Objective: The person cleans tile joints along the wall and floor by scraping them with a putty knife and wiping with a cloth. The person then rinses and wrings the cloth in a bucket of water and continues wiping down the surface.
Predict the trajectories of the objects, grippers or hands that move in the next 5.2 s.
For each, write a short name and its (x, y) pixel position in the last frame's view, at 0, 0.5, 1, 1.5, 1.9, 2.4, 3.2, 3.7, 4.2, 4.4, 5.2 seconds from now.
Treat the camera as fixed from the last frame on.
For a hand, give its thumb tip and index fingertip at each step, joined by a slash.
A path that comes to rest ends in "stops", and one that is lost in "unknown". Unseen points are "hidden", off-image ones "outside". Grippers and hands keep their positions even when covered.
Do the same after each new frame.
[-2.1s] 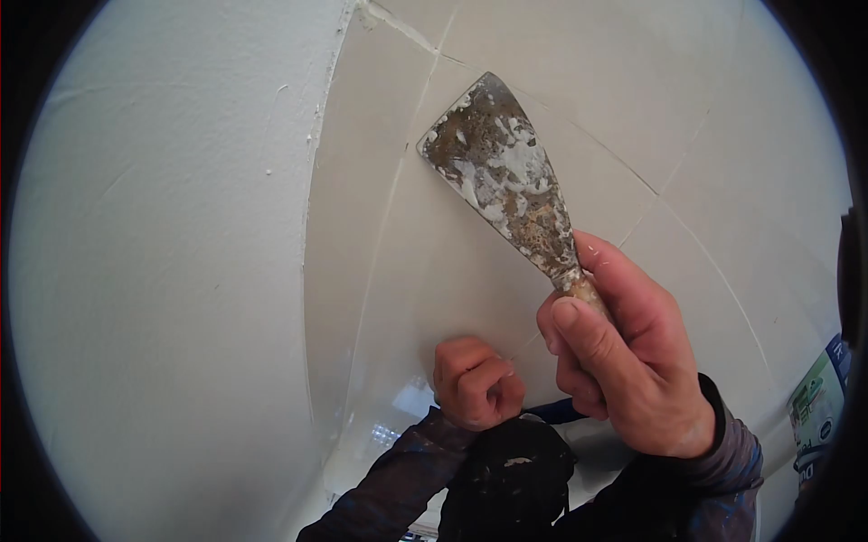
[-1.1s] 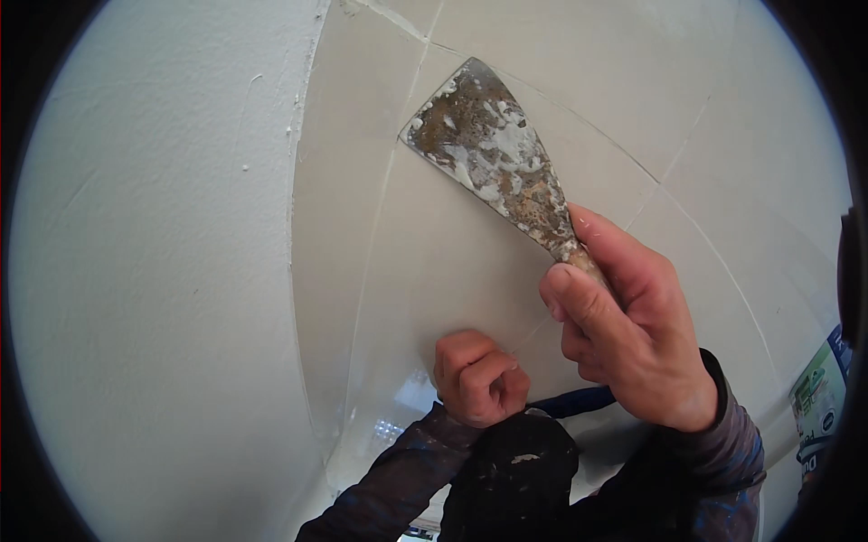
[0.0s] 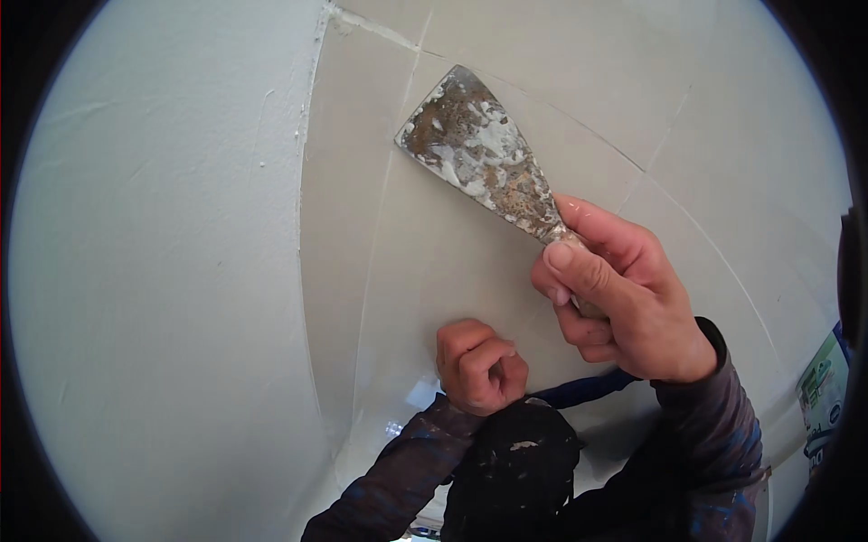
paint-stained metal putty knife: (507, 183) (525, 174) (527, 200) (525, 200) (512, 186) (499, 180) (498, 167) (719, 228) (762, 278) (761, 260) (763, 266)
left hand: (506, 344)/(505, 342) (518, 339)/(517, 338) (527, 340)/(525, 337) (535, 339)/(535, 335) (521, 333)/(518, 330) (503, 330)/(498, 326) (441, 322)/(432, 314) (330, 202)/(304, 192) (398, 191)/(385, 186) (392, 231)/(382, 203) unknown
right hand: (558, 248)/(521, 210) (563, 252)/(543, 205) (559, 283)/(547, 237) (557, 277)/(538, 236) (532, 261)/(520, 216) (523, 254)/(510, 234) (529, 252)/(506, 222) (701, 267)/(707, 239) (750, 307)/(769, 295) (769, 293)/(783, 287) unknown

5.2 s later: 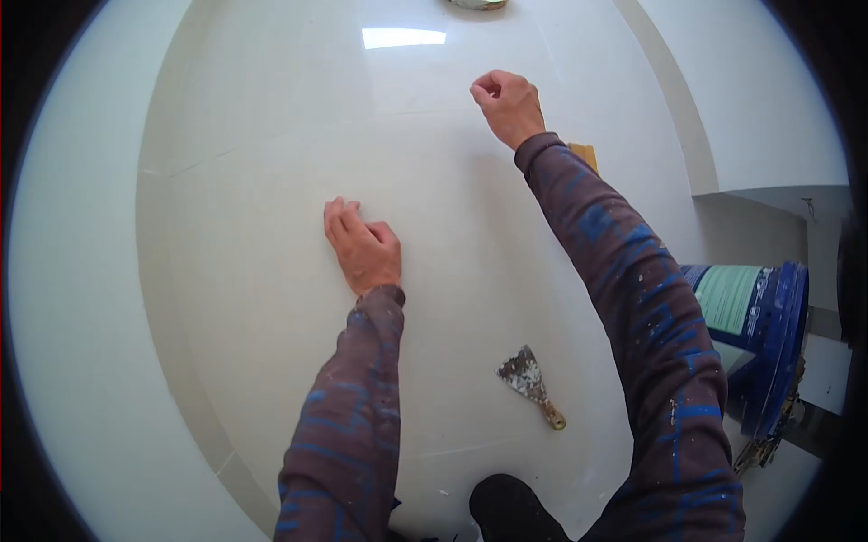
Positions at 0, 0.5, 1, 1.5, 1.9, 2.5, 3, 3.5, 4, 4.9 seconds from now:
shallow round bowl of white paste: (477, 3) outside (477, 30) (479, 43) stops
left hand: (373, 219)/(361, 197) (380, 219)/(365, 189) (381, 221)/(367, 191) (380, 221)/(366, 191) (380, 223)/(364, 192) (371, 279)/(351, 252) outside/(312, 541) (334, 537)/(328, 536) stops
right hand: (471, 90)/(475, 90) (488, 8)/outside (505, 85)/(494, 49) (499, 78)/(483, 37) (502, 82)/(481, 46) (268, 365)/(242, 318) (269, 499)/(267, 498) (273, 505)/(273, 504) (273, 510)/(275, 507) outside

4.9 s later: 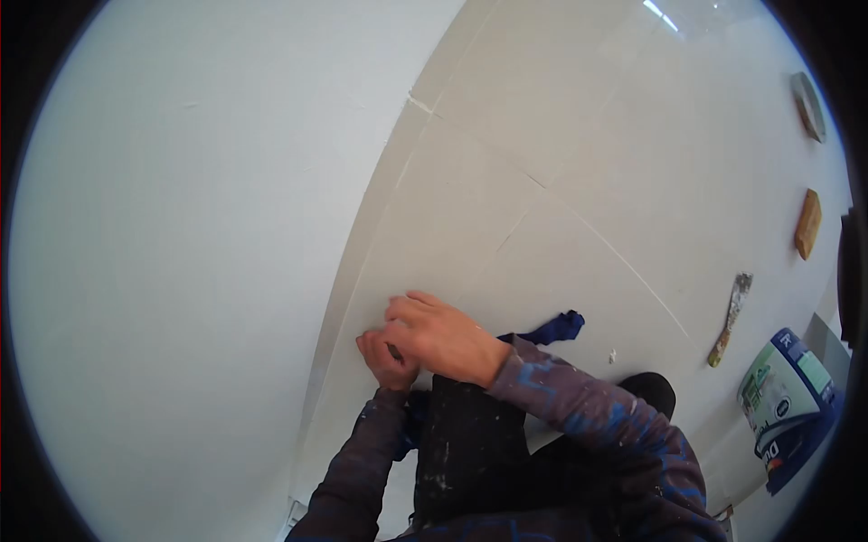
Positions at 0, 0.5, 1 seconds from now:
dark blue cloth: (542, 333) (542, 333) (454, 380)
right hand: (406, 347)/(401, 340) (581, 384)/(595, 361) (439, 127)/(444, 116)

